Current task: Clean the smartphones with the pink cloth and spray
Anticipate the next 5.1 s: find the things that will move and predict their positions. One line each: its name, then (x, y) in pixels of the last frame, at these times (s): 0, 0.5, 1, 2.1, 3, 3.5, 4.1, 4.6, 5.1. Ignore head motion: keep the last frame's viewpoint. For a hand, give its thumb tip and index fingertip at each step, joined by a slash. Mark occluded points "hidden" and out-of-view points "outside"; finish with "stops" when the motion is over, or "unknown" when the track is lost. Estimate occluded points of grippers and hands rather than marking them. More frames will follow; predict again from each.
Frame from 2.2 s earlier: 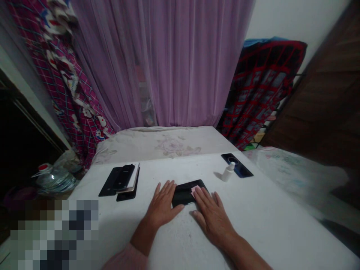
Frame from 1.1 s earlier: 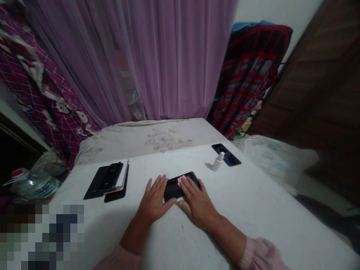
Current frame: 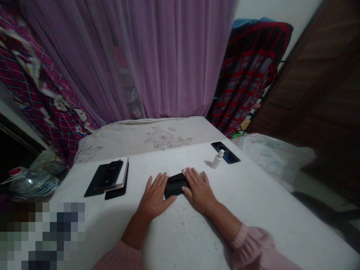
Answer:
small pink cloth: (186, 173) (183, 176) (171, 178) (188, 172) (178, 186) (187, 181) (195, 179) (188, 180) (177, 186)
right hand: (183, 187)/(183, 171) (181, 193)/(179, 178) (170, 192)/(169, 176) (186, 183)/(185, 170) (174, 208)/(173, 188) (181, 201)/(182, 182) (189, 195)/(191, 178) (184, 199)/(184, 181) (176, 207)/(174, 188)

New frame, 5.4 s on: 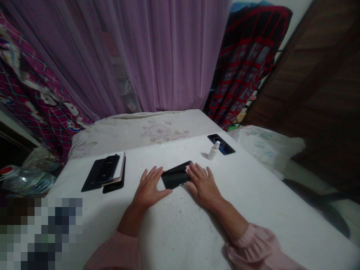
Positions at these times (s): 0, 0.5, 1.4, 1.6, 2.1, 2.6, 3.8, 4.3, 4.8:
black smartphone: (179, 175) (177, 175) (172, 175) (173, 175) (176, 179) (172, 177) (171, 174) stops
small pink cloth: (189, 170) (186, 181) (184, 180) (180, 161) (176, 164) (179, 165) (175, 163) (174, 162) (179, 165)
left hand: (169, 189)/(165, 171) (158, 176)/(156, 166) (173, 182)/(165, 169) (173, 183)/(166, 170) (183, 190)/(172, 176) (167, 192)/(160, 171) (168, 183)/(164, 167) stops
right hand: (188, 181)/(187, 169) (186, 190)/(183, 176) (186, 185)/(180, 180) (183, 167)/(177, 161) (180, 173)/(173, 166) (180, 175)/(177, 163) (170, 176)/(170, 164) (175, 171)/(172, 160) (178, 174)/(176, 162)

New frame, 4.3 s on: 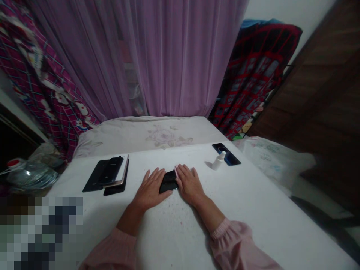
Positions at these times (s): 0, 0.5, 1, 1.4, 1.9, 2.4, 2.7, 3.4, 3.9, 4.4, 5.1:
small pink cloth: (178, 170) (182, 172) (187, 182) (183, 171) (184, 168) (185, 175) (184, 174) (183, 174) (185, 171) (182, 171) (182, 172)
right hand: (178, 178)/(176, 168) (180, 182)/(180, 169) (185, 193)/(185, 177) (181, 183)/(182, 169) (180, 178)/(181, 167) (187, 186)/(185, 174) (186, 184)/(180, 174) (182, 187)/(177, 176) (181, 188)/(181, 173) (178, 190)/(176, 174) (178, 191)/(178, 173)

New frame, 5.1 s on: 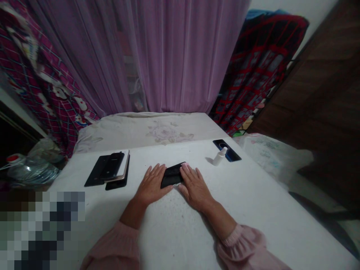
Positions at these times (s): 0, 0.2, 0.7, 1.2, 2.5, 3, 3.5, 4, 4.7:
small pink cloth: (183, 167) (177, 171) (180, 170) (183, 167) (176, 173) (178, 173) (183, 161) (186, 169) (179, 167)
right hand: (179, 186)/(179, 168) (173, 193)/(172, 174) (175, 190)/(174, 173) (178, 188)/(177, 170) (172, 197)/(171, 176) (172, 196)/(173, 176) (178, 174)/(178, 162) (182, 188)/(182, 170) (178, 185)/(174, 172)

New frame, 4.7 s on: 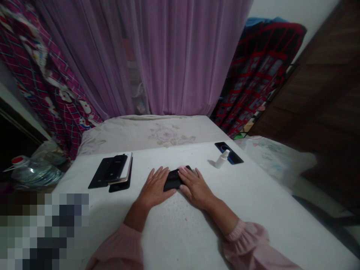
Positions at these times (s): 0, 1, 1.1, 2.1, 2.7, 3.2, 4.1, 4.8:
small pink cloth: (182, 170) (183, 172) (183, 168) (183, 169) (183, 170) (187, 168) (190, 175) (190, 179)
right hand: (181, 188)/(177, 174) (183, 175)/(179, 172) (185, 172)/(180, 168) (183, 183)/(181, 170) (182, 182)/(181, 170) (184, 179)/(185, 167) (192, 178)/(187, 175) (191, 187)/(183, 179)

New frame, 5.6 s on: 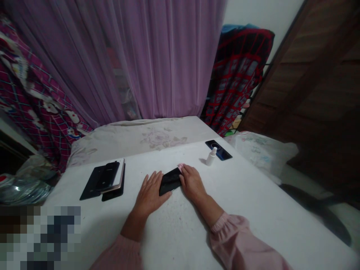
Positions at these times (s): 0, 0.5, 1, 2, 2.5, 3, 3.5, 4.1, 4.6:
black smartphone: (172, 181) (172, 183) (176, 192) (177, 195) (177, 193) stops
small pink cloth: (181, 167) (178, 171) (183, 192) (183, 194) (179, 182) (182, 190) (181, 190) (178, 176) (179, 177)
left hand: (169, 191)/(164, 174) (167, 194)/(164, 176) (175, 199)/(162, 178) (179, 212)/(170, 184) (180, 220)/(170, 184) (180, 215)/(172, 185) (180, 212)/(173, 185) unknown
right hand: (180, 175)/(178, 167) (180, 175)/(176, 169) (186, 198)/(180, 190) (186, 198)/(179, 193) (184, 185)/(176, 183) (186, 192)/(181, 193) (183, 190)/(180, 189) (178, 175)/(175, 176) (180, 175)/(177, 176)

